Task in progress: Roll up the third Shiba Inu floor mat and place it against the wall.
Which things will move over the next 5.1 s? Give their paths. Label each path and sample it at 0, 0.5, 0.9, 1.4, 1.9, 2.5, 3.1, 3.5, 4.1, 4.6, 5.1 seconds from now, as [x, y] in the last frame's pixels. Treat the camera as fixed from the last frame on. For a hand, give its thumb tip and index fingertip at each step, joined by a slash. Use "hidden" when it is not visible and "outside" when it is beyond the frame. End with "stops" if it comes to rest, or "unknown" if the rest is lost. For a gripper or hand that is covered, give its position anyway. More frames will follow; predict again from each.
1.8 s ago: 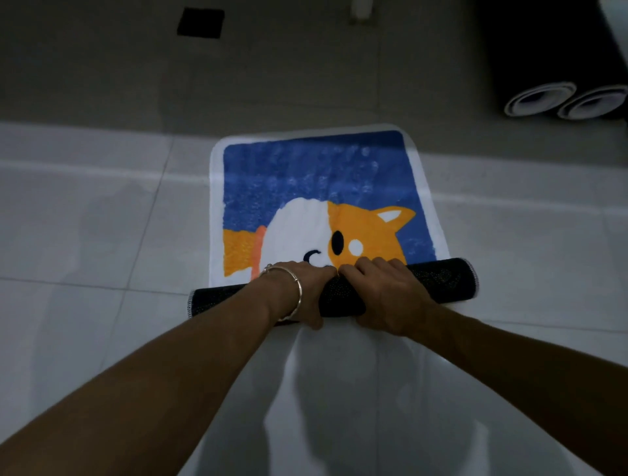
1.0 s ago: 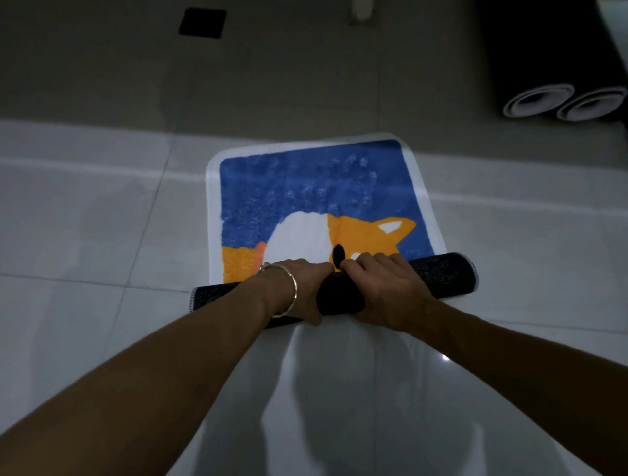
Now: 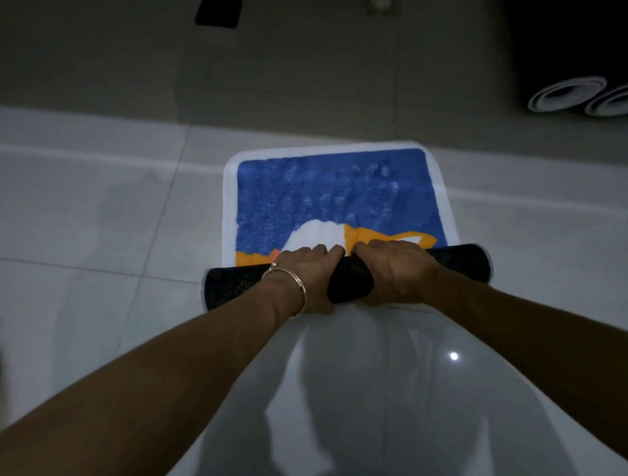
blue Shiba Inu floor mat with black backing: [341, 234] [343, 238] [342, 235] [345, 243] [342, 249] [342, 257] [343, 257] [339, 256] [350, 195] [133, 97] hidden
left hand: [336, 296]/[338, 252] [340, 298]/[339, 251] [336, 294]/[347, 236] [331, 278]/[340, 231] [336, 277]/[340, 236] [337, 290]/[344, 228] [338, 286]/[337, 226] [339, 293]/[344, 208] [387, 179]/[301, 139] [85, 3]/[85, 39] unknown
right hand: [355, 291]/[356, 262] [356, 296]/[355, 262] [356, 291]/[349, 249] [350, 277]/[351, 238] [347, 279]/[346, 232] [353, 285]/[345, 233] [350, 277]/[348, 229] [358, 273]/[351, 223] [337, 220]/[348, 202] [105, 129]/[126, 81] unknown

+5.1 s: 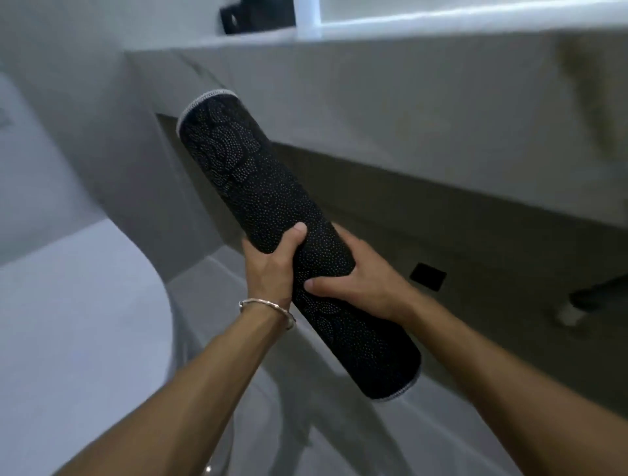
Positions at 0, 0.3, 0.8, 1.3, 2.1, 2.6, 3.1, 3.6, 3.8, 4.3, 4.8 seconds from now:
blue Shiba Inu floor mat with black backing: [302, 247] [272, 63] hidden hidden hidden hidden hidden hidden outside outside outside
left hand: [304, 228]/[279, 217] outside unknown
right hand: [305, 286]/[305, 228] outside unknown

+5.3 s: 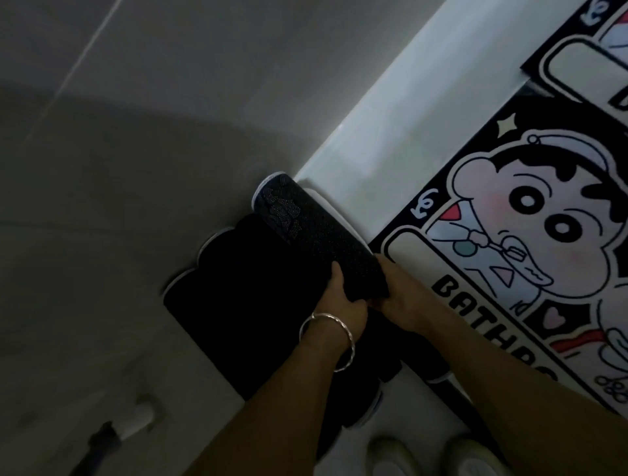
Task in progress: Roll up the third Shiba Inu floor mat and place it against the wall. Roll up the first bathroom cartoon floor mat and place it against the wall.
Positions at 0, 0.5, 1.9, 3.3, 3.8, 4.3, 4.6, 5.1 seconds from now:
blue Shiba Inu floor mat with black backing: [348, 275] [345, 263] [372, 261] stops
left hand: [359, 301]/[335, 257] [356, 310]/[352, 272] unknown

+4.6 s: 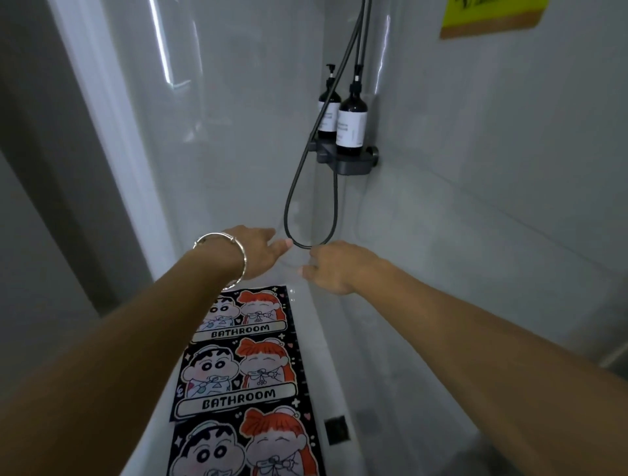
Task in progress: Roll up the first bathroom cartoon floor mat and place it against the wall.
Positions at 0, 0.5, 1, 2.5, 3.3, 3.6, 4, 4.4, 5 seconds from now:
black cartoon BATHROOM floor mat: [245, 451] [245, 451] [245, 451] [245, 451] [241, 455] [222, 443] [222, 434] [223, 440] [226, 441]
left hand: [291, 238]/[273, 225] [277, 230]/[265, 226] [239, 270]/[227, 271] [211, 460]/[189, 466] outside [150, 464]/[144, 464] [196, 416]/[183, 412] [243, 459]/[230, 442] [247, 450]/[244, 463]
right hand: [299, 266]/[311, 257] [287, 252]/[296, 243] [245, 286]/[252, 282] [227, 441]/[227, 432] [223, 475]/[214, 467] [219, 451]/[210, 437] [234, 437]/[225, 423] [267, 472]/[240, 457] [252, 453]/[253, 454]

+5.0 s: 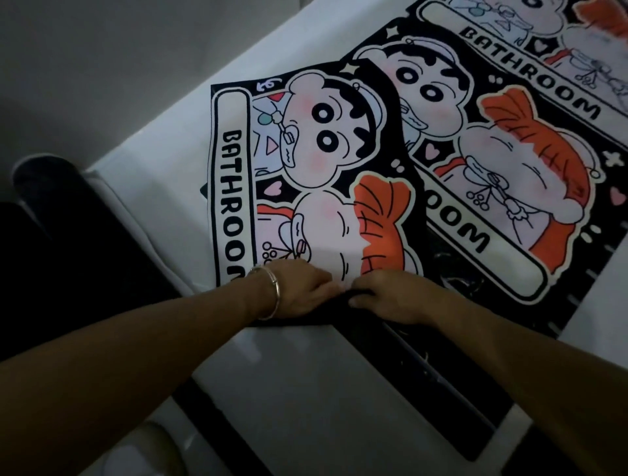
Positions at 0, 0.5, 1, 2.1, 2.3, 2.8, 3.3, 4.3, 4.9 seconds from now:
black cartoon BATHROOM floor mat: [319, 221] [320, 219] [317, 217] [315, 209] [314, 206] [315, 204] [310, 207] [313, 214] [317, 219]
left hand: [344, 283]/[320, 295] [332, 298]/[326, 284] [321, 291]/[323, 275] [308, 286]/[317, 271] [309, 282]/[314, 265] [310, 279]/[317, 258] [307, 285]/[312, 270] [307, 292]/[314, 275] [317, 297]/[326, 267]
right hand: [347, 297]/[350, 299] [364, 323]/[348, 291] [346, 296]/[346, 287] [348, 299]/[346, 290] [352, 300]/[348, 279] [345, 289]/[343, 280] [342, 286]/[340, 269] [344, 289]/[340, 270] [349, 294]/[344, 277]

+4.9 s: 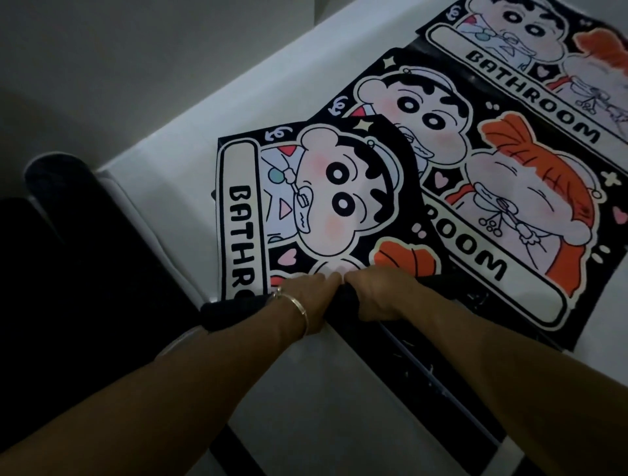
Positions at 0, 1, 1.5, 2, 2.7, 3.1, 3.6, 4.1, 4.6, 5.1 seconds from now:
black cartoon BATHROOM floor mat: [329, 228] [327, 232] [328, 240] [327, 240] [331, 248] [329, 256] [336, 261] [331, 267] [328, 274] [332, 281]
left hand: [324, 305]/[334, 275] [324, 302]/[336, 271] [326, 305]/[335, 277] [332, 302]/[334, 274] [334, 301]/[333, 273] [333, 312]/[335, 285] [333, 300]/[344, 262] [327, 314]/[331, 279] [327, 309]/[331, 273] [332, 304]/[341, 261]
right hand: [356, 303]/[351, 286] [356, 300]/[351, 283] [351, 306]/[347, 283] [349, 304]/[345, 276] [352, 305]/[348, 274] [349, 313]/[348, 285] [353, 320]/[347, 294] [342, 327]/[340, 282] [337, 312]/[333, 272] [345, 320]/[338, 290]

